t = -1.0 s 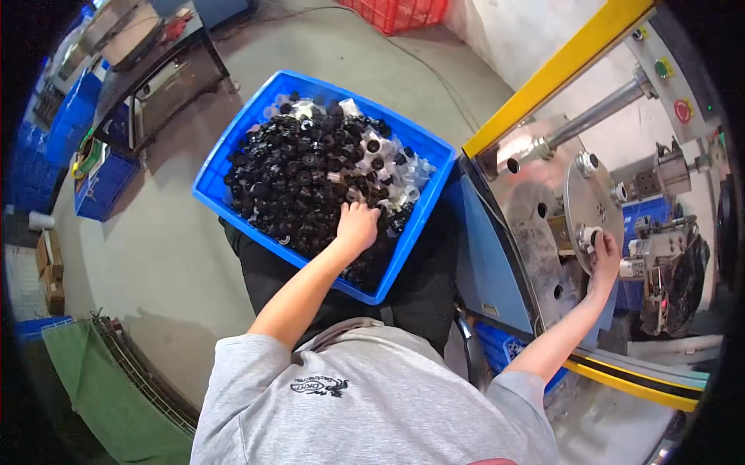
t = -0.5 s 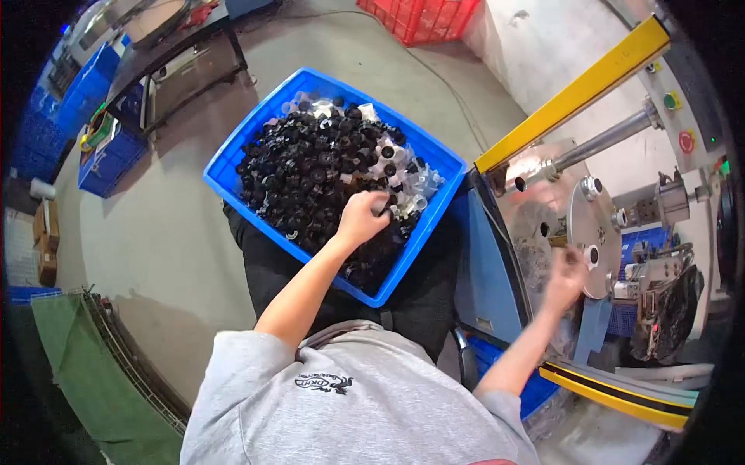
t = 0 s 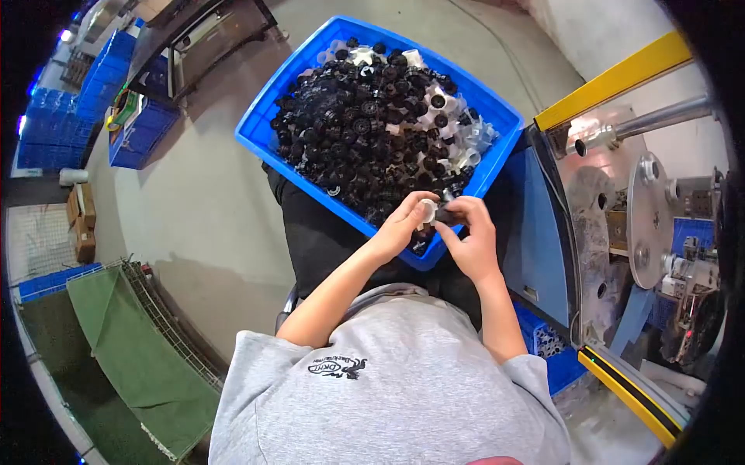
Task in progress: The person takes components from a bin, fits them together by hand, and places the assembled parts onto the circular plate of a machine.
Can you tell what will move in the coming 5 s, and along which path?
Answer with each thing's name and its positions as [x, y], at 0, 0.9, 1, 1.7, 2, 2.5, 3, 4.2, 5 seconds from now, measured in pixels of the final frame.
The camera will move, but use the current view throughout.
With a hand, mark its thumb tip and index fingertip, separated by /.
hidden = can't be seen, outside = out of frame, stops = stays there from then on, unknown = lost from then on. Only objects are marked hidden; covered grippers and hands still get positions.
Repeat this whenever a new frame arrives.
white plastic housing: [428, 212] [648, 250] [673, 264] [641, 243] [653, 166] stops
black round plastic cap: hidden hidden hidden hidden hidden [389, 182] [387, 184] hidden [658, 246]
white plastic housing: hidden hidden hidden hidden hidden hidden [422, 161] [490, 208] [653, 248]
left hand: [429, 213]/[437, 200] [424, 167]/[433, 160] [427, 166]/[436, 160] [425, 167]/[421, 162] [424, 176]/[423, 165] [393, 190]/[387, 172] [390, 191]/[390, 172] [451, 200]/[455, 181] [418, 164]/[414, 155]
right hand: [438, 232]/[446, 205] [652, 252]/[654, 250] [680, 273]/[681, 267] [652, 243]/[654, 241] [613, 214]/[623, 206] [410, 177]/[413, 159] [420, 167]/[428, 163] [470, 219]/[485, 202] [648, 242]/[651, 234]

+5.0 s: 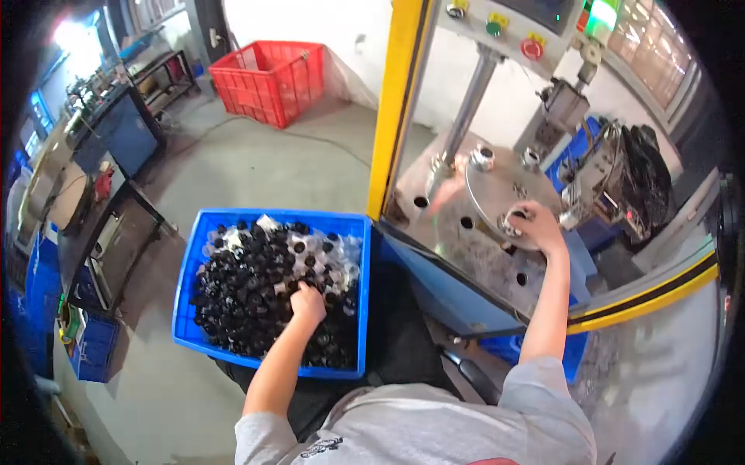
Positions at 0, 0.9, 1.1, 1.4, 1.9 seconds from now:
black round plastic cap: [517, 216] [499, 223] stops
white plastic housing: [513, 222] [495, 228] stops
white plastic part with black insert: hidden [331, 316] [346, 329] [377, 312] [377, 345]
left hand: [314, 301]/[308, 296] [331, 328]/[319, 306] [347, 339]/[335, 317] [310, 305]/[290, 287] [304, 293]/[285, 278]
right hand: [512, 219]/[514, 209] [432, 269]/[434, 255] [348, 341]/[342, 318] [375, 327]/[374, 306] [378, 358]/[375, 339]

